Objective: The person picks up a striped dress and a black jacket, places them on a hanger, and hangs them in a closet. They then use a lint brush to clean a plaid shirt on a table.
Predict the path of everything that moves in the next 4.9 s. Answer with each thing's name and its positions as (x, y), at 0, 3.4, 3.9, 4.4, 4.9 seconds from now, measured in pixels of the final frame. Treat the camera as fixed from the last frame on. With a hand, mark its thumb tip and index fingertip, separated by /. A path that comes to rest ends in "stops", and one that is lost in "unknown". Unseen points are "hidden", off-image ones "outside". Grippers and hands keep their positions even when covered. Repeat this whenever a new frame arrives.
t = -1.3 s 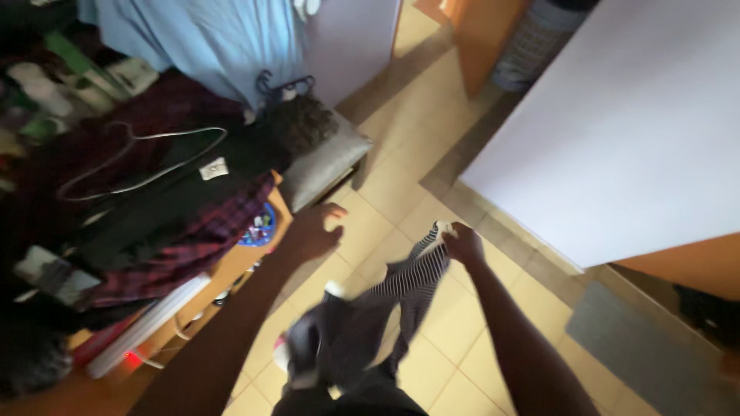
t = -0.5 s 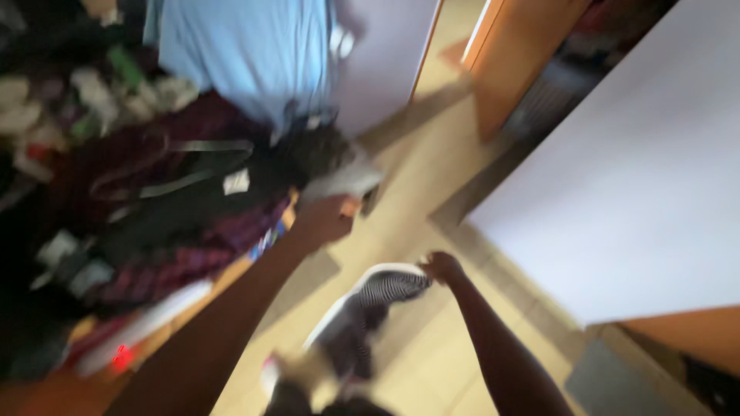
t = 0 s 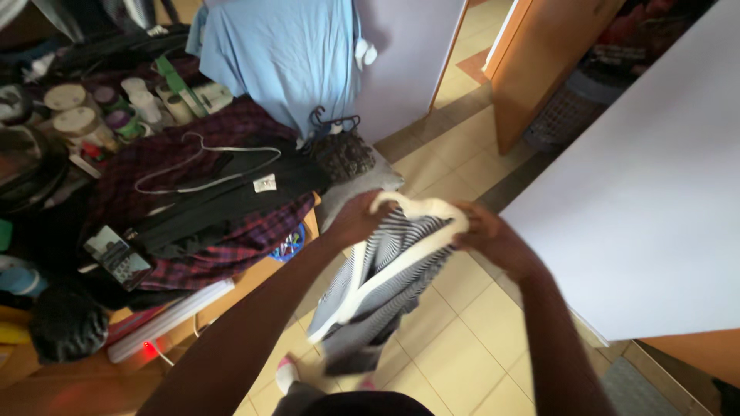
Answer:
navy and white striped cardigan: (382, 277) (401, 152) (418, 128) (478, 140) (443, 174)
left hand: (395, 208)/(394, 200) outside (405, 139)/(371, 75) (490, 319)/(514, 284) (383, 277)/(368, 223)
right hand: (452, 235)/(451, 209) (522, 1)/outside outside outside (486, 59)/(468, 44)

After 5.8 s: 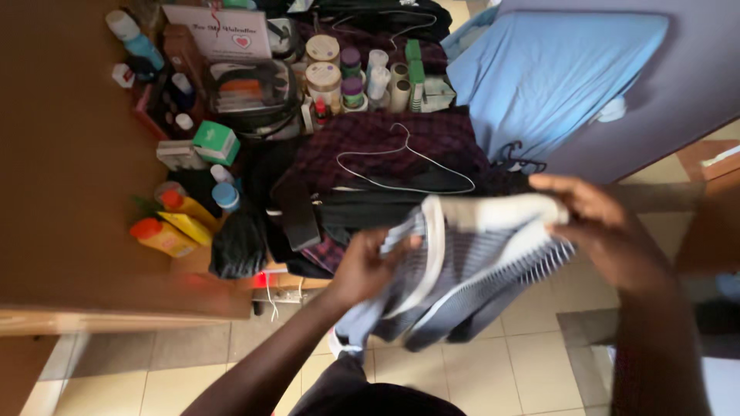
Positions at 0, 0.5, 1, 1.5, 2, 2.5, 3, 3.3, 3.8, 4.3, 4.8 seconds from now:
navy and white striped cardigan: (462, 266) (421, 219) (411, 208) (406, 216) (415, 218) (420, 216) (417, 214) (419, 200) (419, 198) (436, 191) (444, 184)
white wire hanger: (406, 165) (406, 165) (404, 174) (352, 198) (396, 166) (450, 127) (436, 141) (496, 155) (530, 155) (576, 111) (604, 83)
black jacket with white zipper: (387, 208) (387, 208) (387, 208) (387, 208) (401, 129) (421, 49) stops
left hand: (414, 244)/(409, 253) (406, 184)/(413, 183) (413, 207)/(422, 210) (408, 210)/(416, 207) (410, 213)/(417, 217) (390, 174)/(407, 172) (401, 153)/(419, 158) (382, 143)/(396, 142) (370, 126)/(384, 127) (394, 127)/(389, 114) (404, 99)/(410, 83)
right hand: (548, 231)/(535, 191) (429, 165)/(416, 151) (412, 161)/(421, 157) (360, 208)/(366, 193) (429, 120)/(437, 113) (458, 131)/(458, 129) (441, 186)/(435, 172) (481, 168)/(474, 165) (515, 155)/(515, 163) (605, 112)/(584, 153) (650, 87)/(621, 131)

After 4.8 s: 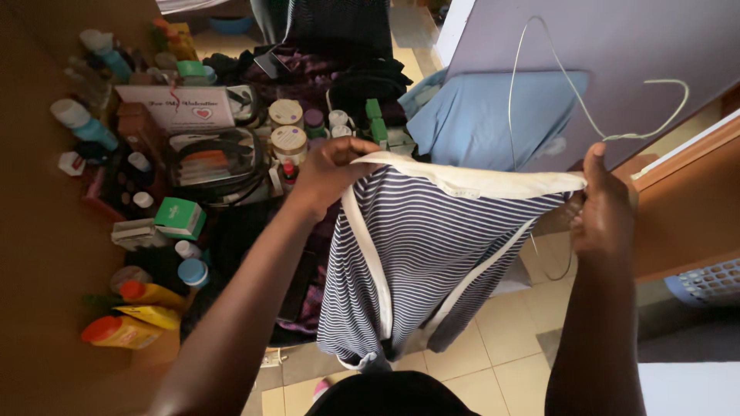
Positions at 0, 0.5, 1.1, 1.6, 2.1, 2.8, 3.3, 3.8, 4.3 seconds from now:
navy and white striped cardigan: (422, 248) (381, 254) (387, 286) (447, 301) outside (543, 396) (596, 399) outside outside
white wire hanger: (561, 144) (555, 160) (500, 266) (633, 298) (684, 367) outside (657, 291) outside outside
left hand: (373, 168)/(377, 151) (397, 143)/(394, 159) (439, 211)/(445, 190) (582, 300)/(615, 269) (674, 352)/outside (596, 365)/(621, 352) (570, 322)/(614, 313) (616, 317)/(697, 334) (642, 276)/(657, 283)
right hand: (602, 148)/(581, 185) (608, 209)/(600, 197) (538, 272)/(525, 258) (669, 306)/(651, 292) (634, 372)/(597, 320) (607, 339)/(618, 325) outside outside outside

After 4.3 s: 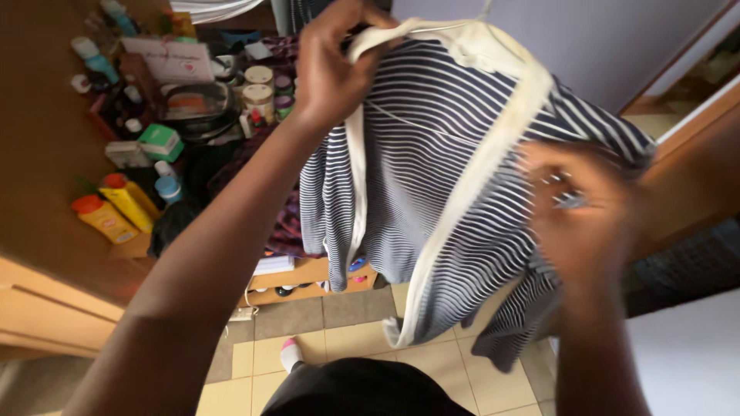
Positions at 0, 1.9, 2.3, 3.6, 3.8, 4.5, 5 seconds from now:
navy and white striped cardigan: (445, 185) (551, 171) (563, 174) (493, 159) (499, 148) (503, 175) (480, 147)
white wire hanger: (468, 81) hidden (635, 79) (569, 53) (559, 49) (546, 54) (512, 32)
left hand: (392, 41)/(385, 29) (469, 142)/(472, 103) (486, 128)/(473, 99) unknown

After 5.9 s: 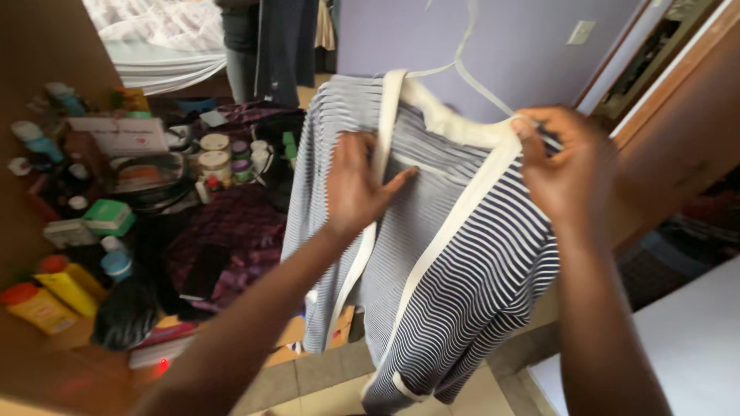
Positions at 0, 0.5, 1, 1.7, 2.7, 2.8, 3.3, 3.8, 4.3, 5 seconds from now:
navy and white striped cardigan: (422, 231) (448, 208) (480, 195) (412, 221) (294, 231) (299, 231) (292, 233) (296, 233) (314, 264) (285, 231)
white wire hanger: (445, 110) (496, 114) hidden hidden (318, 216) (319, 218) (276, 237) (273, 226) (291, 216) (285, 212)
black jacket with white zipper: (268, 185) (268, 185) (268, 185) (268, 185) (268, 185) (268, 185) (260, 113) (310, 169) (421, 162) (215, 153)
left hand: (398, 165)/(371, 145) (409, 260)/(408, 238) (376, 382)/(381, 353) (284, 350)/(276, 305) (270, 221)/(244, 192) (274, 208)/(257, 183) (253, 211)/(249, 207) (247, 208)/(241, 209) (275, 206)/(270, 208) (223, 279)/(221, 276)
right hand: (521, 125)/(527, 118) (553, 145)/(555, 142) (583, 149)/(587, 145) (470, 131)/(472, 129) (346, 206)/(352, 200) (350, 209)/(356, 201) (327, 192)/(326, 196) (363, 213)/(362, 210) (476, 174)/(480, 165) (294, 232)/(297, 217)

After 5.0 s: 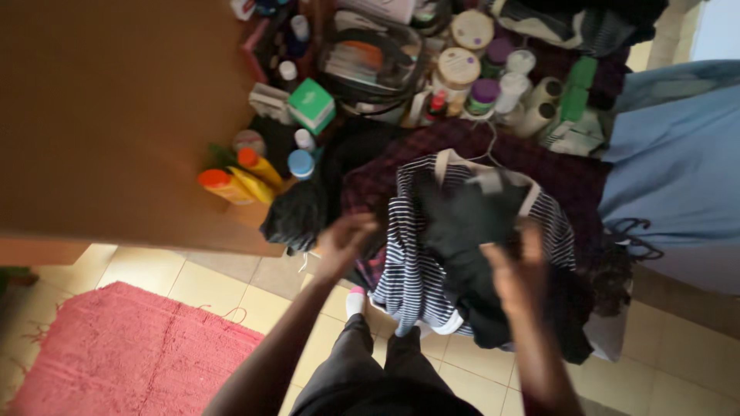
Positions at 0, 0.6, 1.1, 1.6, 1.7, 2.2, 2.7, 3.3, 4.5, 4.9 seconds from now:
black jacket with white zipper: (491, 254) (401, 253) (374, 271) (374, 271) (396, 268) (501, 321) hidden hidden outside outside
dark grey ribbed knit cloth: (295, 217) (295, 217) (290, 204) (443, 228) (473, 240) (624, 373) outside hidden outside hidden
left hand: (373, 229)/(372, 217) (356, 242)/(351, 216) (290, 217)/(277, 213) (390, 229)/(391, 213) (382, 212)/(372, 191) (446, 208)/(452, 218) outside outside unknown
right hand: (486, 246)/(504, 222) (410, 238)/(415, 218) (420, 258)/(420, 248) (466, 227)/(455, 213) (505, 244)/(496, 220) (669, 410)/(648, 340) (647, 343)/(679, 333) unknown

